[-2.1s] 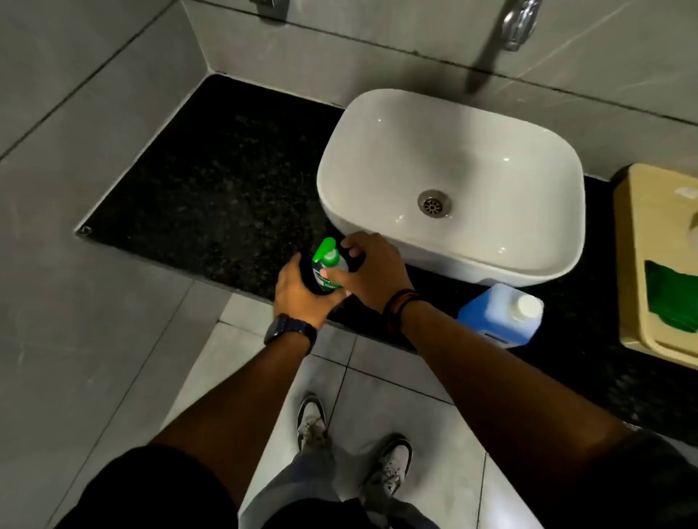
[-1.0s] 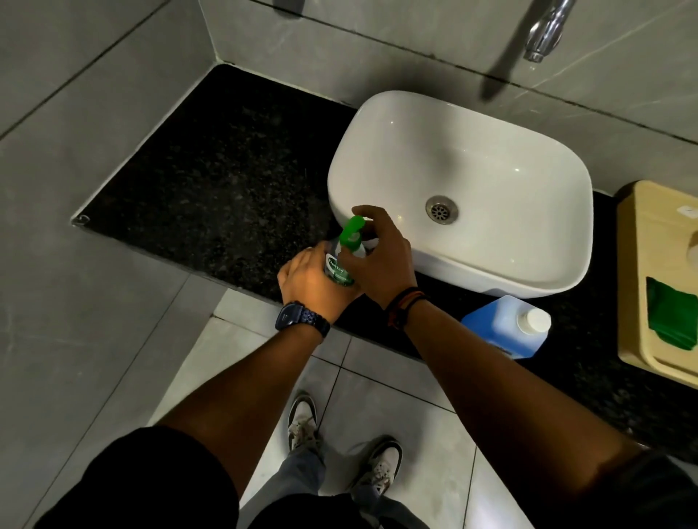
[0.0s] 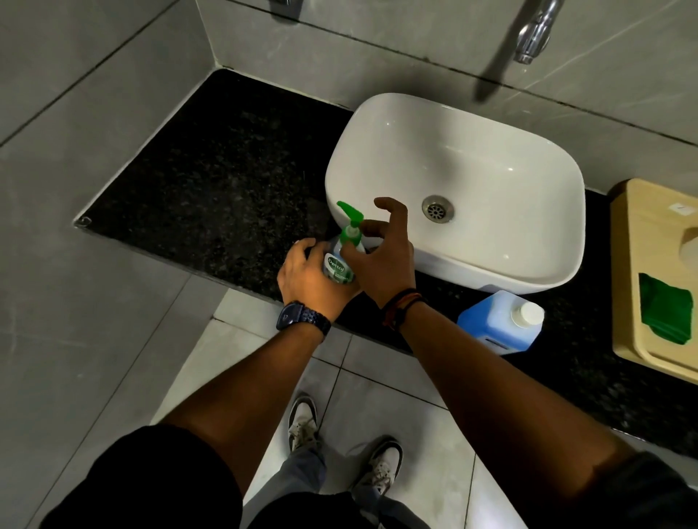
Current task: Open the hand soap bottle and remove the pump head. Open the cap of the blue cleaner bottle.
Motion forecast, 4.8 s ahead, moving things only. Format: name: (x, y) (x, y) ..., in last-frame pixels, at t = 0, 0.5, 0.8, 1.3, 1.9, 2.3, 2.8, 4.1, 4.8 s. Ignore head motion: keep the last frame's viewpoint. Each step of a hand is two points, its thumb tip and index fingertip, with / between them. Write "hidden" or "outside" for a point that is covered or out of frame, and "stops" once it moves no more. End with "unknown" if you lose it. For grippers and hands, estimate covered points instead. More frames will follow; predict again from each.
clear Dettol hand soap bottle: (340, 264) (340, 261) (341, 260) (328, 253) (313, 261) stops
green pump head with tube: (351, 228) (352, 229) (356, 223) (411, 137) (364, 278) (351, 289) (358, 299) stops
blue cleaner bottle: (498, 323) (498, 323) (498, 323) (498, 323) (498, 323) (498, 323) (498, 323) (510, 330) (521, 335)
left hand: (356, 281)/(330, 246) (352, 276)/(329, 243) (355, 277)/(329, 246) (353, 271)/(318, 245) (336, 277)/(302, 249) (333, 280)/(298, 253) (349, 264)/(295, 221) (546, 326)/(519, 304) (558, 338)/(551, 290)
right hand: (339, 239)/(373, 204) (336, 242)/(369, 200) (341, 236)/(376, 199) (398, 149)/(447, 125) (364, 285)/(364, 259) (355, 295)/(355, 268) (380, 281)/(394, 257) (489, 342)/(514, 300) (492, 345)/(519, 298)

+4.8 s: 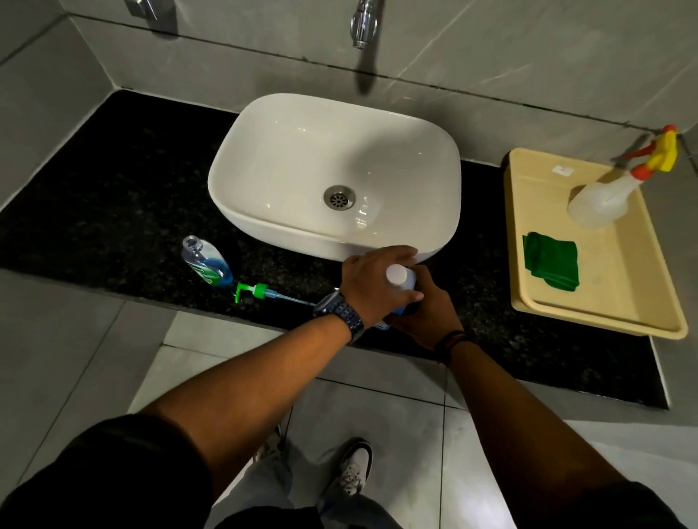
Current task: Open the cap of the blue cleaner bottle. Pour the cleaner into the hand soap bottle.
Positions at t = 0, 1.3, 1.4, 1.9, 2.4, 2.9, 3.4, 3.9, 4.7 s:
clear Dettol hand soap bottle: (208, 263) (208, 263) (208, 263) (208, 263) (207, 257) (212, 178) outside outside outside
blue cleaner bottle: (401, 299) (384, 294) (383, 294) (382, 293) (382, 291) (390, 216) outside outside outside
white bottle cap: (397, 275) (312, 319) (312, 316) (310, 316) (310, 316) (310, 316) (310, 316) hidden hidden
left hand: (423, 293)/(413, 250) (318, 325)/(310, 308) (319, 323)/(311, 307) (264, 285)/(227, 293) (237, 262)/(189, 244) (249, 189)/(192, 158) outside outside outside
right hand: (379, 313)/(400, 265) (377, 313)/(400, 277) (378, 313)/(401, 277) (375, 312)/(399, 277) (373, 312)/(396, 273) (374, 224)/(408, 183) outside outside unknown

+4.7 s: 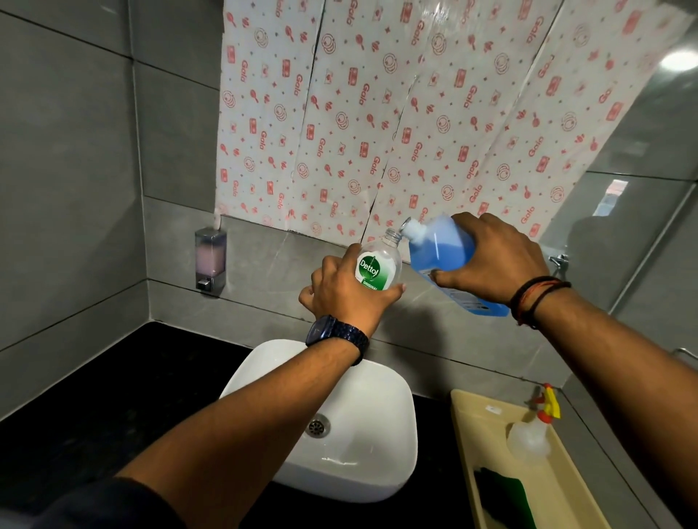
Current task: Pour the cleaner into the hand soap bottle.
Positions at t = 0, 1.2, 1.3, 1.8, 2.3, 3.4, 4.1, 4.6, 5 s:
blue cleaner bottle: (453, 260) (451, 252) (450, 252) (451, 249) (452, 250) (457, 251) (462, 250) stops

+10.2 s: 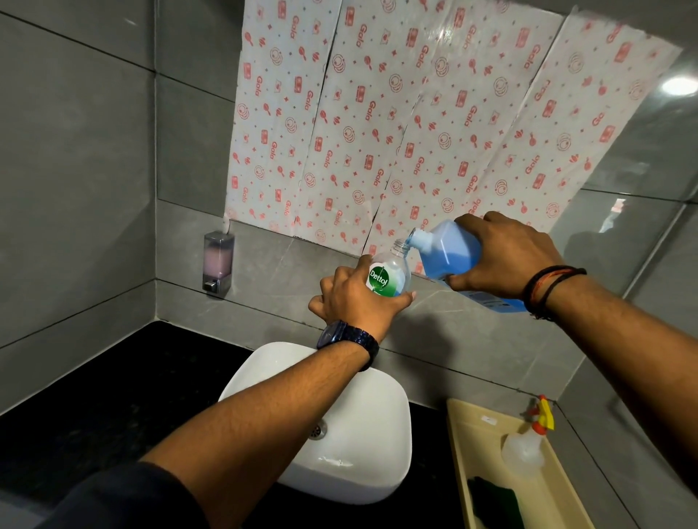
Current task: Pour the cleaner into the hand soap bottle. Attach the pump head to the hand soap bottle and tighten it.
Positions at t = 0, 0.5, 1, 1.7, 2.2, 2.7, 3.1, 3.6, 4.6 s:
clear Dettol hand soap bottle: (387, 275) (386, 275) (363, 277) (213, 410) (168, 478) (175, 488) (173, 488) (172, 491) (203, 429)
green pump head with tube: hidden hidden (229, 525) (229, 525) (229, 525) (229, 525) (229, 525) (224, 521) (231, 347)
blue cleaner bottle: (461, 261) (459, 261) (431, 295) (346, 427) (336, 512) (340, 524) (300, 526) stops
left hand: (415, 289)/(371, 258) (414, 290)/(369, 257) (392, 292)/(355, 267) (243, 414)/(203, 395) (197, 481)/(157, 468) (202, 493)/(162, 478) (200, 495)/(160, 478) (198, 497)/(160, 476) (224, 441)/(198, 410)
right hand: (444, 281)/(455, 227) (441, 281)/(453, 228) (412, 297)/(433, 258) (343, 440)/(361, 405) outside/(346, 484) outside/(347, 498) (317, 481)/(344, 460) outside/(232, 504) (225, 357)/(237, 339)

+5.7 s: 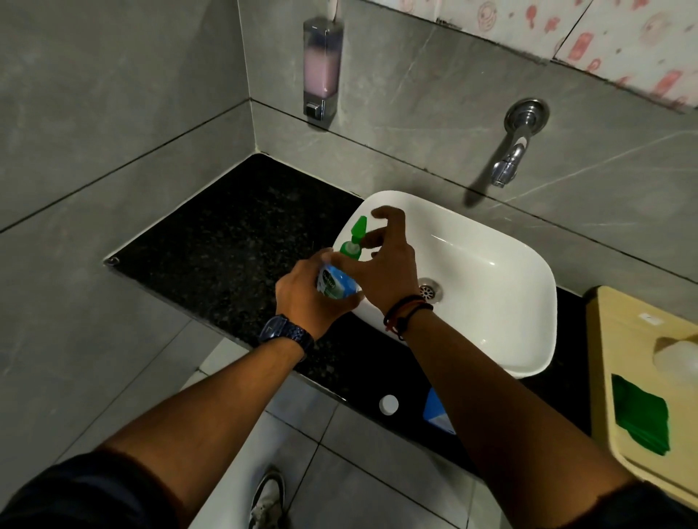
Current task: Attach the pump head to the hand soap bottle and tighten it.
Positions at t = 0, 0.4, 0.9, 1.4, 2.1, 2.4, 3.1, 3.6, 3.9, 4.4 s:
clear Dettol hand soap bottle: (339, 280) (338, 277) (339, 276) (341, 275) (340, 275) (338, 275) (294, 288) (275, 312) stops
green pump head with tube: (353, 244) (353, 244) (352, 239) (356, 243) (351, 240) (350, 240) (295, 260) (270, 290) stops
left hand: (361, 294)/(337, 251) (361, 289)/(334, 247) (362, 286)/(340, 247) (364, 287)/(343, 248) (362, 285)/(335, 242) (360, 283)/(330, 244) (317, 296)/(284, 266) (295, 317)/(270, 296) (299, 321)/(265, 287) (361, 366)/(342, 355)
right hand: (327, 252)/(365, 214) (333, 254)/(378, 207) (333, 253)/(382, 206) (333, 251)/(381, 205) (337, 251)/(381, 203) (334, 252)/(379, 202) (310, 290)/(342, 260) (288, 358)/(307, 319) (288, 356)/(307, 321) (382, 355)/(396, 336)

